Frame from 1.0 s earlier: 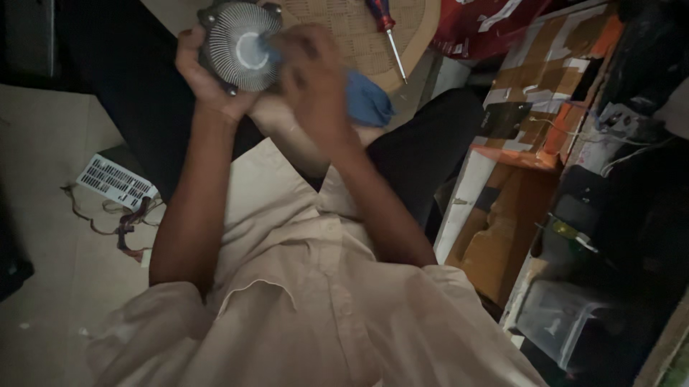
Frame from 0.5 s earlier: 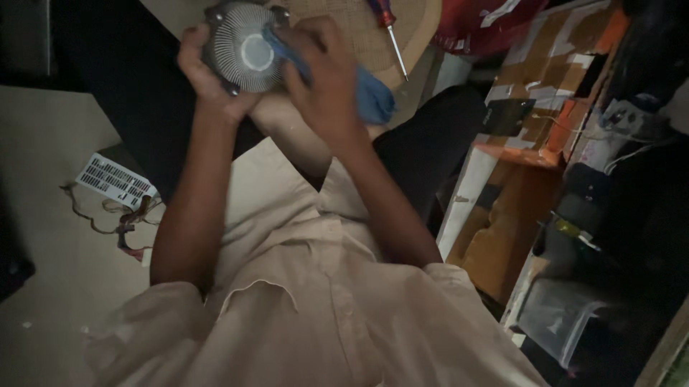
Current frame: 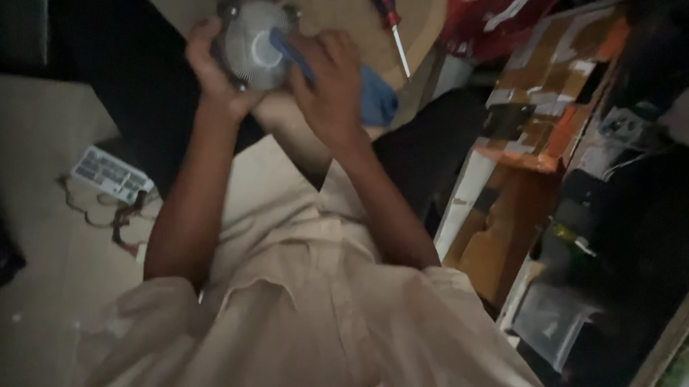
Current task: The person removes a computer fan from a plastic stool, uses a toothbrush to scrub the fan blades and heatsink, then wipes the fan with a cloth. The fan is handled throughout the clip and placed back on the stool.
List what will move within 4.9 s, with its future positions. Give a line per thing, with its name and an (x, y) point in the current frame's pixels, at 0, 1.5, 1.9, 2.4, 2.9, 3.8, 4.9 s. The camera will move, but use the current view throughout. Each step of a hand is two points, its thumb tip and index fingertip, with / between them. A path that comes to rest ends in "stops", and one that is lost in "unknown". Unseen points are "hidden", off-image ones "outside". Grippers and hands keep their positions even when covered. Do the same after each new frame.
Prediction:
round computer fan with finned heatsink: (256, 44) (246, 42) (246, 41) (242, 40) (237, 45) stops
blue cloth: (369, 94) (347, 102) (355, 98) (350, 102) (351, 96) (352, 95) (358, 96)
left hand: (203, 22)/(248, 6) (202, 25)/(247, 2) (207, 27)/(245, 7) (209, 27)/(248, 10) (203, 30)/(246, 17) (200, 30)/(237, 19) (182, 32)/(231, 5)
right hand: (292, 74)/(288, 44) (269, 72)/(266, 42) (276, 59)/(270, 40) (284, 72)/(268, 47) (282, 76)/(269, 52) (278, 65)/(267, 48) (274, 60)/(274, 45)

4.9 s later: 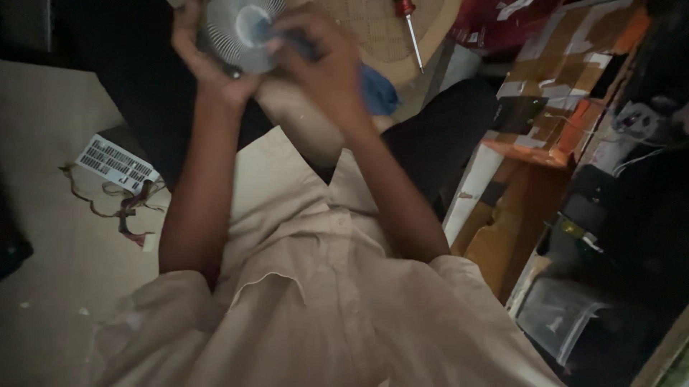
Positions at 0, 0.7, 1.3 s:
round computer fan with finned heatsink: (244, 29) (253, 45) (258, 33)
blue cloth: (369, 86) (357, 65) (358, 90)
left hand: (186, 15)/outside (192, 22)/outside (211, 11)/(256, 1)
right hand: (282, 47)/(282, 31) (381, 36)/(373, 11) (275, 57)/(264, 43)

